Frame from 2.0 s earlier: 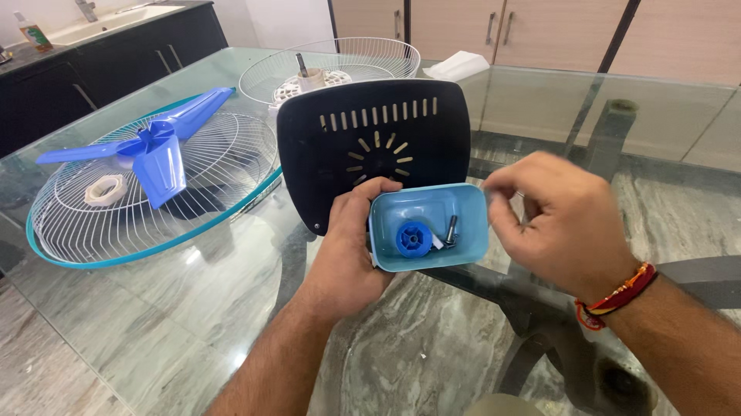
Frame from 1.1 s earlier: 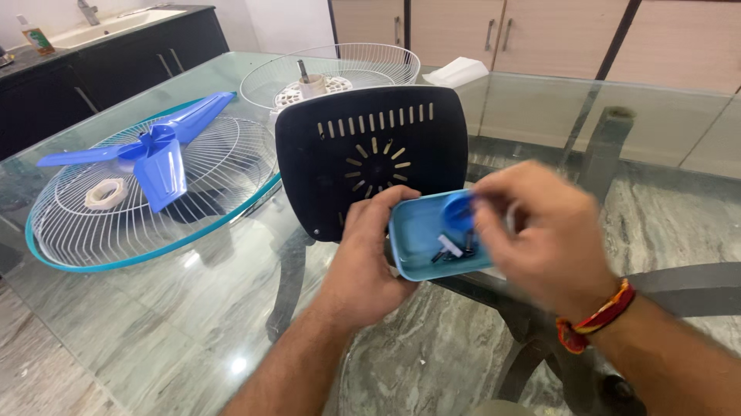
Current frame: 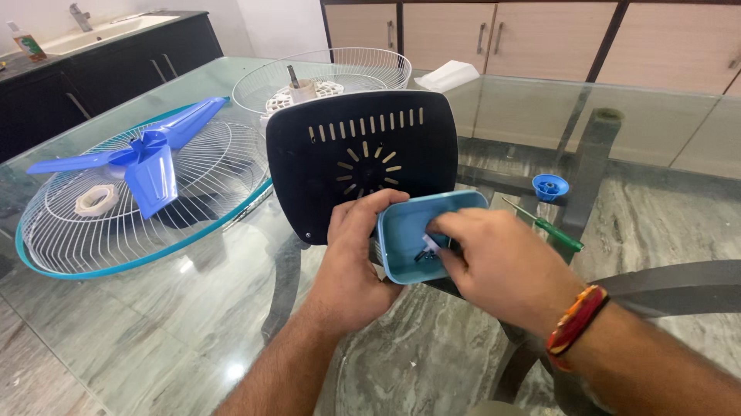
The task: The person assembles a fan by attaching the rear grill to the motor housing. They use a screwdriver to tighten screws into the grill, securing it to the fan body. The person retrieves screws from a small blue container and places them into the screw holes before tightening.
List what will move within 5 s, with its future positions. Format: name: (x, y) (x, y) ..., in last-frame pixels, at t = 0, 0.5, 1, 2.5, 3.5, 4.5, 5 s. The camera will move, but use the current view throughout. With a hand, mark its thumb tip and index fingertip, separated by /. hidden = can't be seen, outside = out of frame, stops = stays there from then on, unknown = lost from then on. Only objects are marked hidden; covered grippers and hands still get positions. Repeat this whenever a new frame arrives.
small white plastic bracket: (430, 244) (417, 244) (406, 256) stops
right hand: (437, 251)/(435, 236) (429, 257)/(426, 239) (482, 254)/(460, 248) (467, 259)/(452, 252) (467, 261)/(459, 259) (467, 252)/(462, 251) (445, 246)/(432, 226)

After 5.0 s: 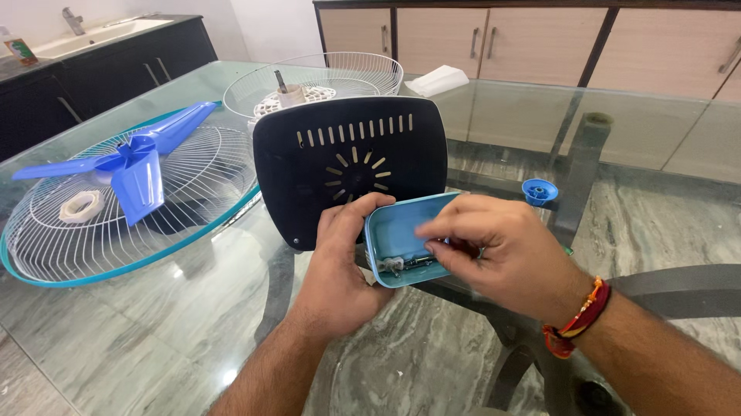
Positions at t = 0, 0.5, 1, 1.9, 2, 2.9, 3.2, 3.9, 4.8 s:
light blue plastic container: (417, 239) (419, 240) (418, 240) (425, 240) (421, 241) (431, 242) stops
small metal screw: hidden (443, 242) (446, 240) (459, 217) hidden hidden hidden hidden hidden
left hand: (402, 284)/(390, 201) (404, 285)/(390, 202) (407, 283)/(391, 202) (408, 286)/(390, 202) (407, 283)/(388, 203) (411, 275)/(409, 210) (418, 278)/(411, 212) (416, 279)/(410, 212) (411, 275)/(410, 208)
right hand: (435, 252)/(421, 232) (441, 256)/(435, 247) (448, 253)/(436, 240) (457, 230)/(456, 216) (458, 231)/(455, 221) (425, 265)/(403, 248) (436, 272)/(419, 257) (433, 273)/(416, 258) (441, 267)/(413, 242)

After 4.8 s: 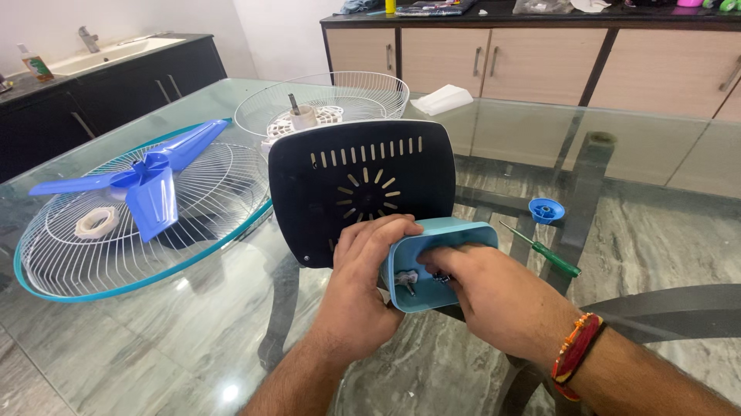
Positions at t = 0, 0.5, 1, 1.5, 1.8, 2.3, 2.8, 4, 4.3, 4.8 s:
light blue plastic container: (439, 262) (437, 264) (437, 263) (435, 264) (433, 263) (430, 260) (419, 256) (413, 256) (402, 251) (402, 256)
left hand: (420, 294)/(419, 228) (423, 301)/(415, 224) (424, 301)/(414, 225) (418, 301)/(410, 225) (416, 298)/(410, 222) (418, 296)/(404, 224) (403, 292)/(392, 220) (405, 292)/(380, 218) (392, 292)/(369, 211) (385, 297)/(371, 214)
right hand: (450, 286)/(421, 261) (461, 289)/(420, 262) (466, 296)/(426, 272) (458, 309)/(418, 259) (452, 308)/(413, 261) (454, 306)/(417, 272) (478, 281)/(461, 250) (526, 278)/(476, 255) (514, 270)/(485, 251) (494, 249)/(485, 235)

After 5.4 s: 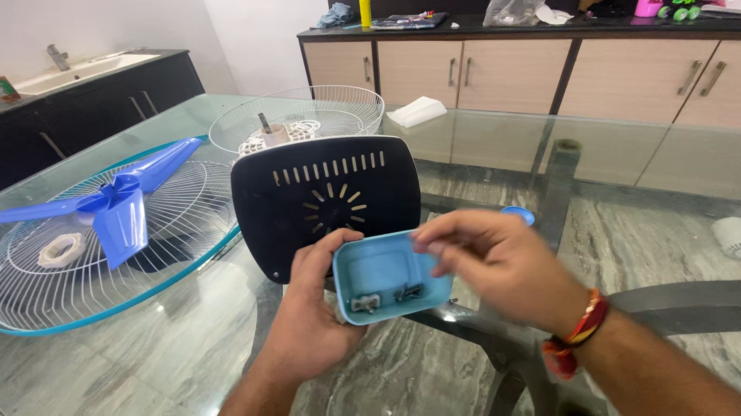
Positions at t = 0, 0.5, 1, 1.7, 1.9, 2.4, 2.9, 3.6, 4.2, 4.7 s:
light blue plastic container: (391, 276) (367, 268) (372, 270) (378, 269) (380, 269) (386, 268) (383, 269) (376, 276) (378, 276) (387, 278)
small metal screw: hidden (450, 292) (450, 292) (450, 292) (450, 292) (450, 292) hidden hidden hidden (468, 256)
left hand: (379, 319)/(355, 238) (355, 312)/(329, 230) (362, 313)/(335, 227) (366, 313)/(341, 233) (369, 310)/(342, 230) (379, 312)/(346, 229) (374, 317)/(346, 225) (358, 315)/(347, 229) (366, 311)/(349, 233) (378, 323)/(357, 230)
right hand: (438, 253)/(421, 246) (472, 257)/(457, 253) (456, 250)/(451, 252) (456, 247)/(456, 259) (466, 257)/(460, 260) (460, 300)/(460, 286) (469, 271)/(468, 267) (451, 292)/(437, 279) (450, 292)/(445, 280) (475, 254)/(466, 216)

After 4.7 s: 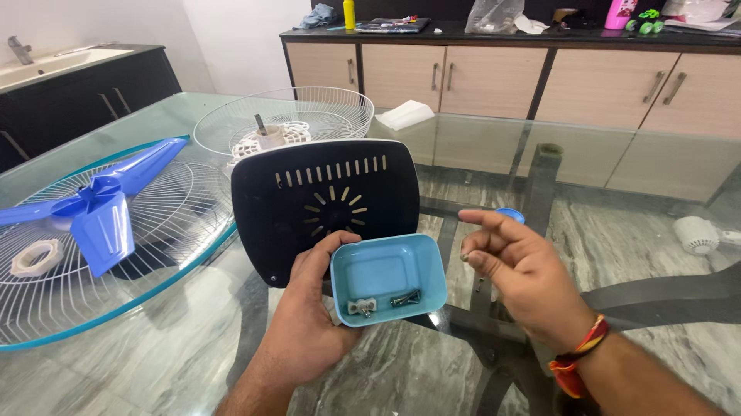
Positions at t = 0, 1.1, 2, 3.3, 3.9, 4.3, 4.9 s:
light blue plastic container: (388, 280) (398, 283) (411, 282) (399, 278) stops
small metal screw: (465, 257) hidden hidden hidden (480, 285) stops
small metal screw: hidden hidden hidden (480, 256) (468, 266) hidden hidden
left hand: (380, 324)/(357, 233) (390, 320)/(374, 244) (404, 321)/(396, 248) (395, 315)/(374, 239) (398, 317)/(377, 242) (397, 322)/(380, 241) (392, 322)/(383, 247)
right hand: (472, 254)/(462, 218) (463, 262)/(459, 249) (438, 301)/(413, 295) (482, 260)/(476, 249) (479, 263)/(459, 253) (436, 295)/(426, 287) (441, 308)/(417, 297)

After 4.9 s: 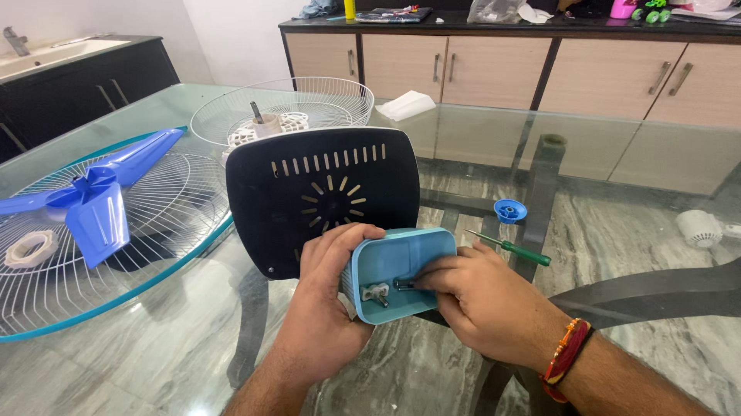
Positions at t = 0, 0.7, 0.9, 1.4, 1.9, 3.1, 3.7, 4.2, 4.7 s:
light blue plastic container: (402, 275) (389, 271) (382, 270) (380, 267) (379, 266) (415, 274) stops
small white plastic bracket: (374, 292) (374, 292) (374, 292) (374, 292) (374, 292) hidden (405, 296) (415, 300) (430, 309)
left hand: (391, 315)/(382, 239) (381, 308)/(367, 230) (379, 305)/(360, 229) (376, 305)/(355, 227) (374, 307)/(354, 223) (402, 319)/(390, 234) (407, 317)/(391, 236) (407, 315)/(387, 234) (403, 316)/(384, 235)
right hand: (441, 301)/(416, 290) (455, 293)/(448, 290) (483, 246)/(473, 240) (475, 253)/(465, 249) (481, 250)/(472, 248) (401, 338)/(387, 301) (402, 333)/(390, 292) (415, 327)/(387, 293) (436, 309)/(407, 302)

